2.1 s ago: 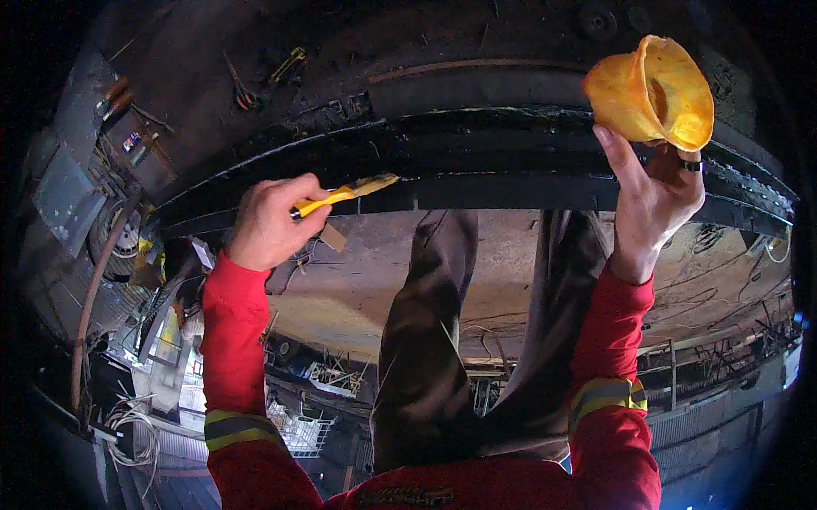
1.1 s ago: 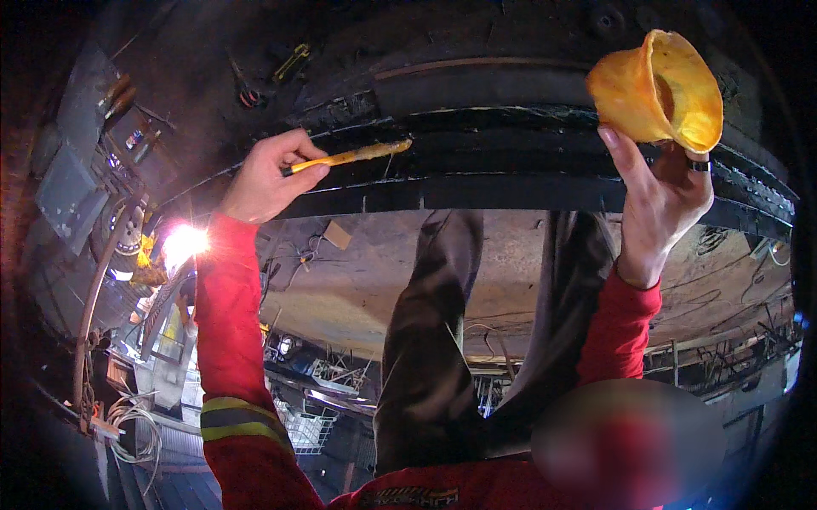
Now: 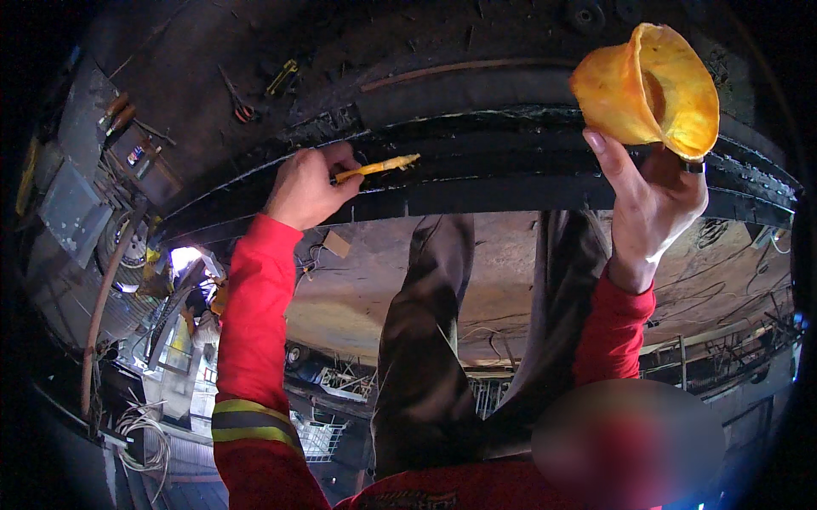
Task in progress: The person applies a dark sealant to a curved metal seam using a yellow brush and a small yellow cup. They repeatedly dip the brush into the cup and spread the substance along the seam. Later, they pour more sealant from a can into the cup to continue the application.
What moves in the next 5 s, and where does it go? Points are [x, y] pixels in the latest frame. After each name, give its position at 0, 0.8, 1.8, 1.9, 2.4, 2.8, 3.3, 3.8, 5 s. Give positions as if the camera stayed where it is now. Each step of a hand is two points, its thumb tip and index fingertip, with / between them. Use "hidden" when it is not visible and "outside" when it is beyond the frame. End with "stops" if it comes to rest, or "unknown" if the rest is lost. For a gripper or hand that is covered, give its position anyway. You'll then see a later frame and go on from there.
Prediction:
yellow-handled paintbrush: [375, 168] [371, 197] [397, 195] [378, 192] [408, 187] [452, 174] [409, 199] [392, 182] [413, 203]
small yellow plastic cup: [646, 92] [637, 89] [653, 87] [654, 86] [664, 87] [662, 87] [664, 89] [661, 91] [612, 106]
left hand: [359, 180]/[350, 169] [350, 211]/[344, 204] [378, 214]/[365, 205] [366, 213]/[355, 204] [391, 200]/[381, 193] [437, 188]/[435, 171] [391, 228]/[384, 214] [378, 191]/[369, 177] [376, 252]/[363, 224]
right hand: [597, 130]/[651, 98] [589, 127]/[636, 88] [606, 128]/[652, 87] [606, 128]/[653, 90] [613, 130]/[659, 91] [616, 129]/[661, 89] [624, 128]/[665, 93] [617, 129]/[659, 98] [600, 142]/[643, 91]

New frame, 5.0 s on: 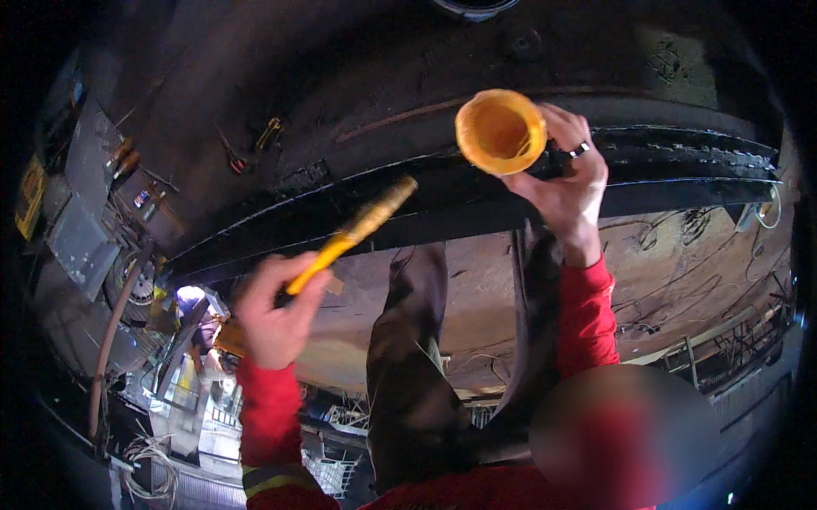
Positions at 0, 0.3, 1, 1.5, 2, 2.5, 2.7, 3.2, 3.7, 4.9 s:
yellow-handled paintbrush: [345, 240] [446, 196] [452, 193] [400, 194] [255, 216] [401, 210] [391, 224] [396, 203] [383, 206] [441, 216]
small yellow plastic cup: [502, 131] [492, 165] [482, 176] [490, 153] [488, 141] [549, 117] [559, 114] [564, 107] [567, 102] [574, 98]
left hand: [322, 278]/[309, 258] [382, 237]/[407, 203] [437, 203]/[430, 190] [349, 202]/[351, 201] [173, 243]/[202, 233] [391, 222]/[381, 216] [376, 239]/[369, 231] [386, 211]/[376, 205] [374, 214]/[366, 209] [427, 234]/[420, 226]
right hand: [500, 165]/[526, 109] [510, 188]/[518, 131] [507, 196]/[510, 146] [504, 185]/[513, 134] [502, 175]/[520, 127] [540, 153]/[575, 115] [546, 150]/[582, 113] [547, 145]/[583, 106] [549, 141]/[585, 103] [553, 137]/[586, 101]

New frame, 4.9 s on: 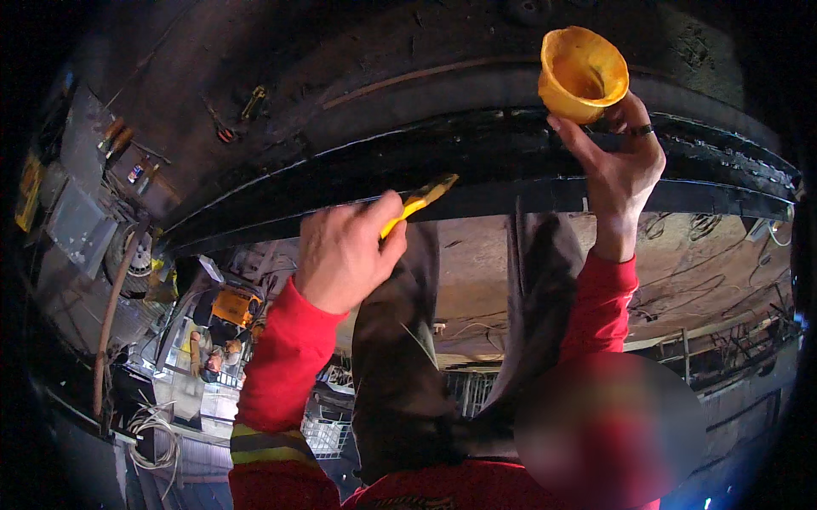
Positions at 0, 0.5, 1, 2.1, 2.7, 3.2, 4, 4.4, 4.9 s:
yellow-handled paintbrush: [416, 203] [417, 180] [436, 177] [458, 180] [477, 169] [499, 178] [425, 189] [463, 190] [460, 204]
small yellow plastic cup: [582, 75] [603, 78] [599, 79] [623, 82] [621, 84] [623, 86] [611, 80] [616, 79] [595, 89]
left hand: [400, 222]/[392, 214] [397, 193]/[390, 185] [414, 196]/[407, 187] [440, 204]/[433, 195] [460, 187]/[451, 175] [470, 212]/[472, 200] [405, 211]/[400, 200] [443, 213]/[436, 201] [433, 227]/[434, 212]
right hand: [553, 118]/[598, 80] [572, 119]/[618, 85] [569, 121]/[616, 82] [590, 121]/[634, 89] [592, 123]/[635, 90] [590, 127]/[634, 93] [584, 119]/[622, 89] [586, 116]/[626, 88] [580, 134]/[615, 89]

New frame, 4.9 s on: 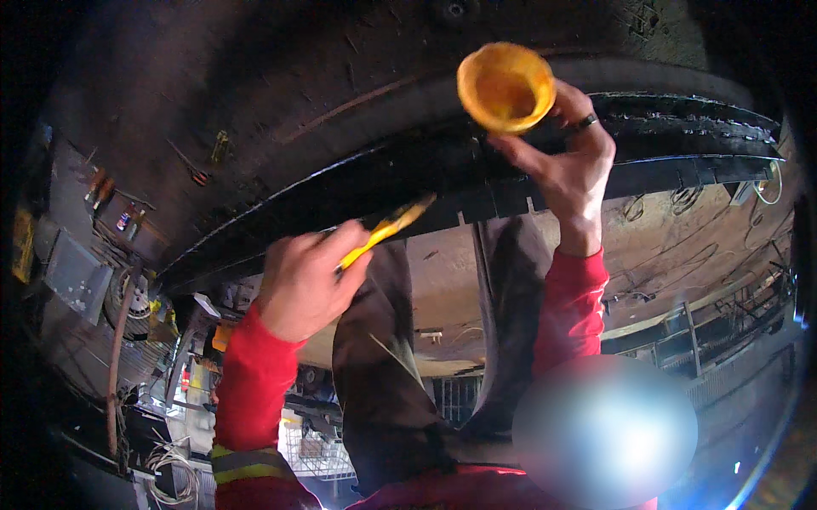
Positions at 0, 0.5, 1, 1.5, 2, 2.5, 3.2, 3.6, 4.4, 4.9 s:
yellow-handled paintbrush: [386, 229] [395, 180] [353, 207] [310, 209] [270, 220] [380, 245] [299, 227] [299, 216] [386, 189] [407, 190]
small yellow plastic cup: [507, 88] [427, 162] [403, 170] [407, 155] [411, 161] [409, 196] [416, 168] [438, 132] [576, 106] [581, 102]
left hand: [364, 255]/[361, 242] [349, 221]/[357, 204] [332, 222]/[324, 209] [259, 232]/[267, 225] [226, 255]/[218, 232] [358, 284]/[355, 275] [239, 254]/[248, 239] [246, 244]/[254, 240] [356, 214]/[351, 200] [383, 210]/[376, 198]
right hand: [497, 139]/[529, 83] [462, 183]/[454, 123] [436, 194]/[428, 140] [433, 185]/[432, 128] [433, 188]/[437, 130] [438, 218]/[429, 164] [439, 200]/[440, 141] [445, 184]/[476, 119] [539, 146]/[586, 112] [546, 141]/[589, 107]

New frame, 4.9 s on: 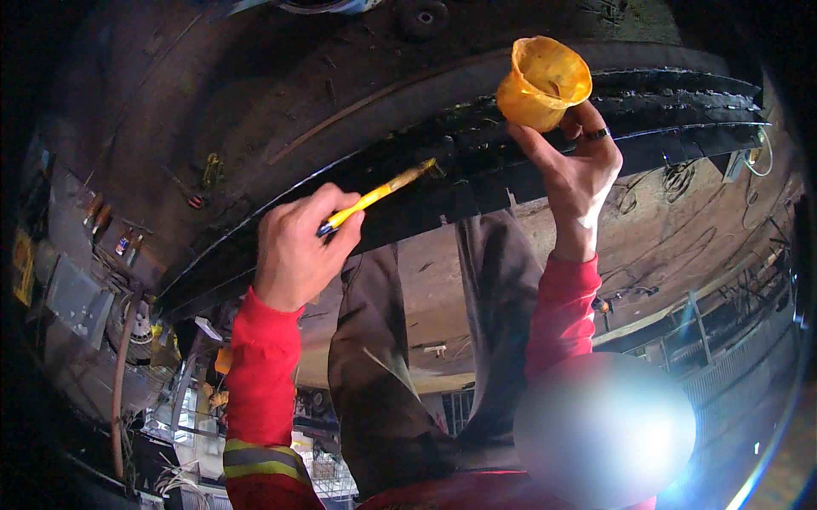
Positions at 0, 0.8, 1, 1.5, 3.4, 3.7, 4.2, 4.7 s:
yellow-handled paintbrush: [379, 193] [410, 182] [408, 188] [400, 166] [348, 189] [350, 186] [377, 190] [381, 186]
small yellow plastic cup: [544, 84] [534, 83] [532, 81] stops
left hand: [357, 214]/[350, 203] [392, 196]/[385, 188] [381, 204]/[376, 193] [374, 178]/[369, 176] [313, 208]/[319, 204] [319, 204]/[323, 201] [355, 206]/[351, 205] [359, 202]/[351, 200]
right hand: [513, 127]/[554, 89] [506, 126]/[545, 90] [502, 127]/[542, 88] [502, 125]/[542, 86] [495, 127]/[534, 87] stops

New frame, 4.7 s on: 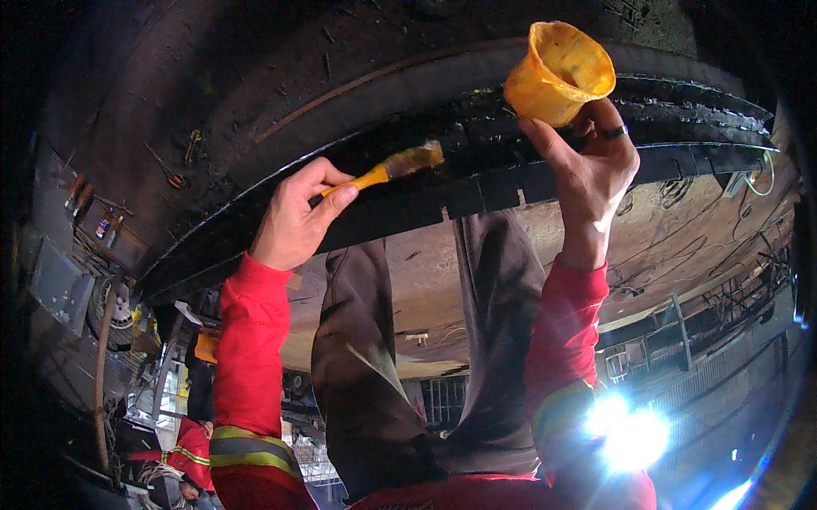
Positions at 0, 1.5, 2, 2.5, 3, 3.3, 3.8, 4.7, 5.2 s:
yellow-handled paintbrush: [382, 172] [164, 341] [212, 262] [228, 247] [216, 261] [212, 261] [204, 267] [224, 244] [203, 254]
small yellow plastic cup: [559, 74] [458, 116] [254, 266] [241, 225] [248, 211] [250, 206] [251, 195] [239, 196] [231, 196]
left hand: [356, 190]/[347, 186] [164, 372]/[162, 349] [201, 280]/[200, 268] [219, 263]/[217, 256] [209, 272]/[206, 265] [209, 272]/[204, 267] [197, 273]/[191, 270] [212, 259]/[211, 254] [190, 268]/[193, 266]
right hand: [523, 121]/[563, 84] [395, 278]/[506, 144] [258, 300]/[272, 257] [242, 261]/[255, 213] [250, 251]/[259, 204] [245, 247]/[264, 200] [243, 239]/[266, 188] [238, 241]/[253, 191] [231, 239]/[243, 188]

